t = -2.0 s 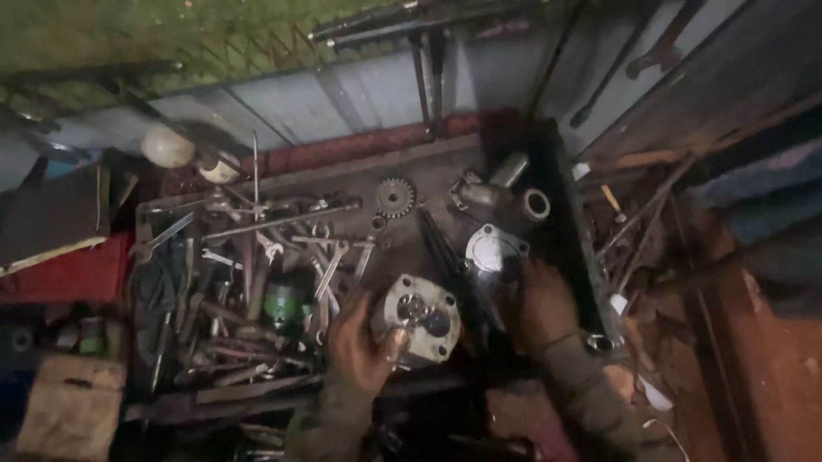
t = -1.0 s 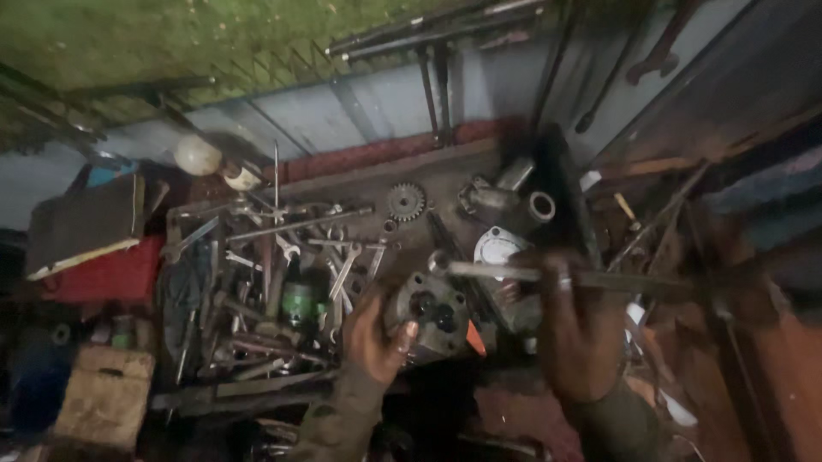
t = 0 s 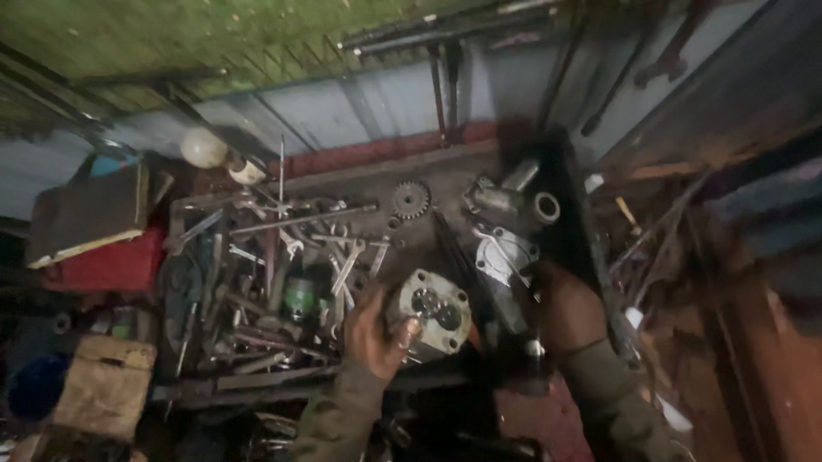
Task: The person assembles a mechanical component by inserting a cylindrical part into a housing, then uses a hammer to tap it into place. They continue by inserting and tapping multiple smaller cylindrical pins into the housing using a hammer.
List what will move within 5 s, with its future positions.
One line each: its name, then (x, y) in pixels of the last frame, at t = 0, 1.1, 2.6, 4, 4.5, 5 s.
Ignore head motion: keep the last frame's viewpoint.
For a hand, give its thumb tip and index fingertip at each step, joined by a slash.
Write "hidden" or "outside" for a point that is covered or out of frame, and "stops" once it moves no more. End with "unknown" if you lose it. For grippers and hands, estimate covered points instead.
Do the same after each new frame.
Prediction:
metal gear pump housing: (433, 313) (440, 363) (463, 385) (424, 413) (425, 414) (414, 416)
long ring wrench: (516, 269) (514, 287) stops
dark-handled screwdriver: hidden hidden (520, 403) (477, 434) (502, 439) (472, 460)
left hand: (416, 319)/(388, 270) (418, 375)/(415, 311) (453, 391)/(442, 326) (393, 417)/(401, 346) (398, 415)/(403, 347) (394, 415)/(400, 353)
right hand: (516, 285)/(529, 278) (508, 415)/(504, 390) (545, 442)/(527, 393) outside/(481, 422) outside/(501, 422) (491, 461)/(489, 442)

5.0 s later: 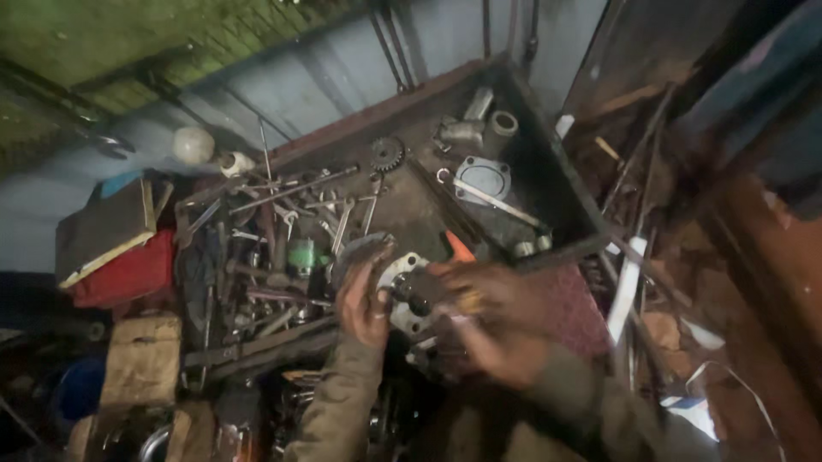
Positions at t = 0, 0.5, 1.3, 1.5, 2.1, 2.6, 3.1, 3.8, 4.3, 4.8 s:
dark-handled screwdriver: (447, 295) (465, 319) (464, 312) (474, 307) (445, 290) (428, 286) (474, 312) (470, 302) stops
right hand: (464, 293)/(459, 276) (487, 342)/(470, 308) (468, 323)/(466, 302) (484, 326)/(480, 304) (449, 299)/(445, 269) (432, 308)/(427, 279) (488, 327)/(467, 307) (478, 312)/(472, 293) (475, 303)/(465, 286) (476, 306)/(467, 291)

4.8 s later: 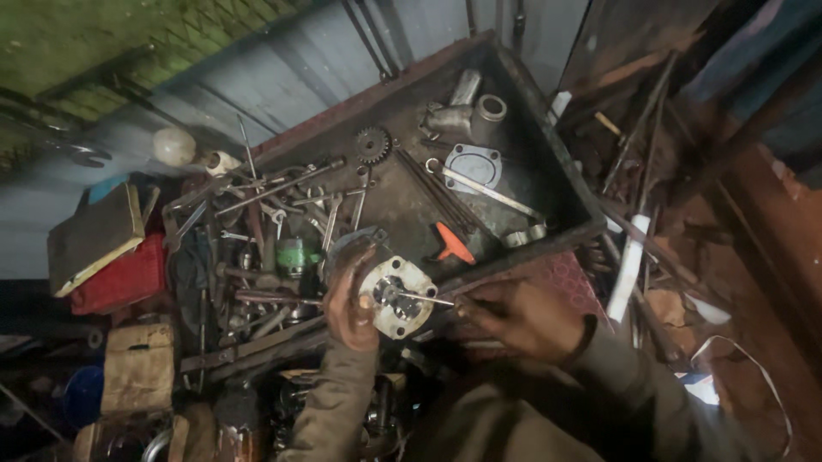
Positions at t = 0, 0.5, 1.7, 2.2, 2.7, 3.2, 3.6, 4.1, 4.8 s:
dark-handled screwdriver: (462, 305) (456, 293) (521, 349) (430, 360) (492, 317) (493, 307) stops
heavy metal shaft used as a hammer: (480, 344) (480, 344) (480, 344) hidden hidden hidden (526, 356) (451, 386) (498, 373)
left hand: (360, 296)/(369, 247) (362, 291)/(368, 245) (366, 296)/(365, 251) (359, 298)/(346, 253) (369, 294)/(358, 252) (354, 300)/(351, 257) (361, 294)/(359, 256) (363, 291)/(350, 257) (361, 293)/(358, 255)
right hand: (472, 315)/(463, 298) (472, 313)/(459, 294) (527, 321)/(517, 288) (458, 310)/(461, 285) (509, 330)/(505, 306) (498, 368)/(500, 346) (494, 362)/(492, 328) (427, 360)/(422, 334) (456, 355)/(450, 321)

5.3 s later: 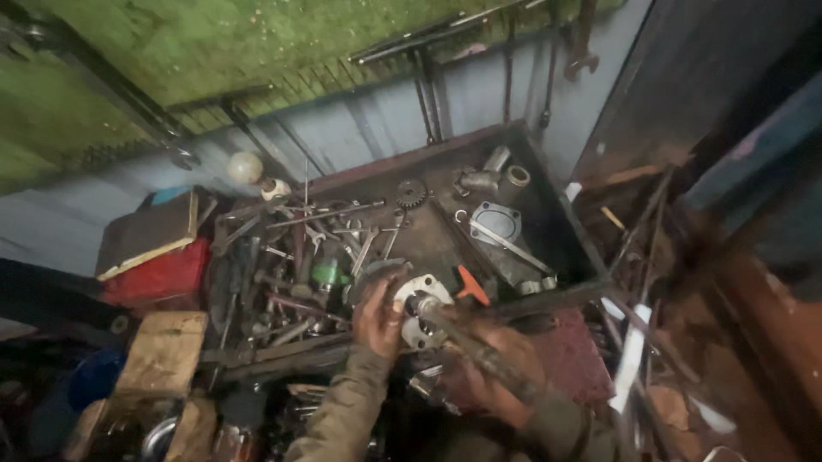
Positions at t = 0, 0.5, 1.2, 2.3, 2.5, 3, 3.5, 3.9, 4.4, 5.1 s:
pair of cylindrical metal bushings: (538, 285) (538, 285) (538, 285) (538, 282) (521, 282) (469, 281) (426, 310) (430, 317) (434, 305) (430, 313)
right hand: (456, 348)/(456, 315) (468, 365)/(451, 335) (488, 390)/(493, 357) (530, 295)/(536, 289) (541, 290)/(547, 283) (485, 311)/(483, 291) (425, 339)/(425, 315) (422, 331)/(438, 304) (437, 314)/(437, 302) (420, 323)/(436, 295)

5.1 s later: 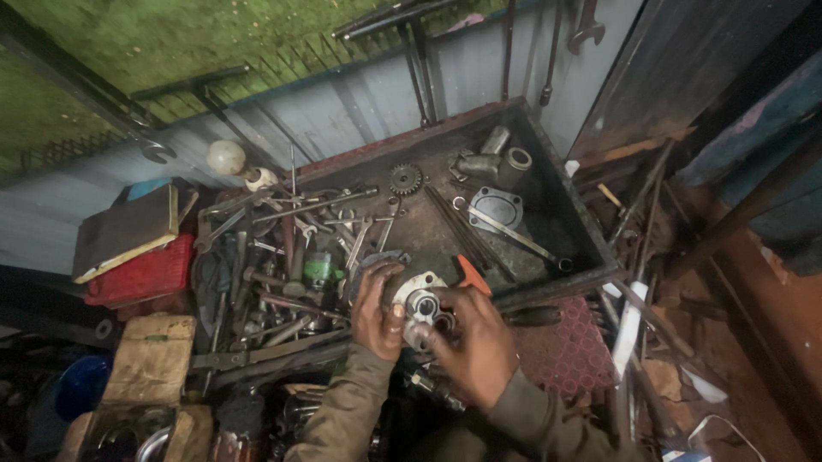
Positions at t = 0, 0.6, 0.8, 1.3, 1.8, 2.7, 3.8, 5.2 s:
heavy metal shaft used as a hammer: hidden hidden hidden hidden hidden (543, 361) (523, 391) (522, 384)
right hand: (423, 326)/(438, 294) (424, 327)/(438, 295) (423, 328)/(439, 294) (447, 333)/(472, 289) (495, 391)/(498, 371) (501, 356)/(494, 337) (475, 369)/(461, 358) (472, 343)/(461, 321)

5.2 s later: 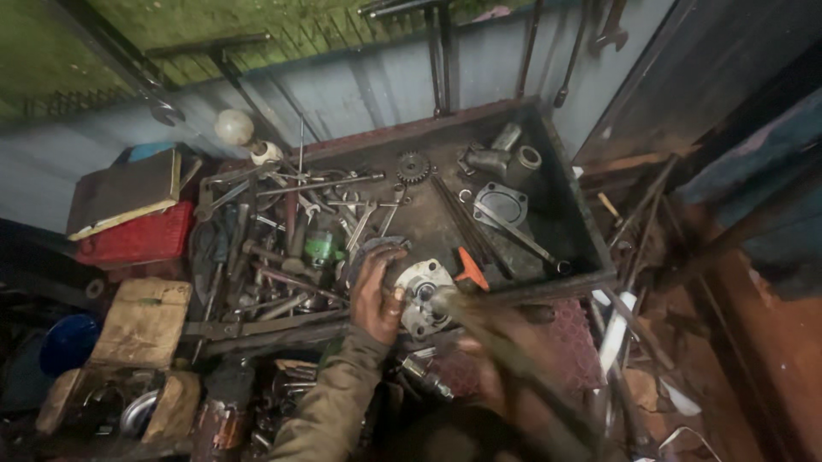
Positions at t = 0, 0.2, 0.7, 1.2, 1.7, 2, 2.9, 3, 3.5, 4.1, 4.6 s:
heavy metal shaft used as a hammer: (527, 372) (520, 343) (533, 375) (509, 349) (532, 363) (531, 364) (493, 353) (503, 350) (507, 366) (476, 357) (476, 357)
right hand: (475, 330)/(466, 307) (450, 313)/(449, 290) (469, 331)/(458, 308) (457, 336)/(452, 319) (453, 319)/(458, 299) (453, 319)/(448, 303) (451, 330)/(445, 310) (453, 323)/(445, 301) (469, 366)/(464, 349) (508, 353)/(506, 335) (474, 321)/(487, 314)

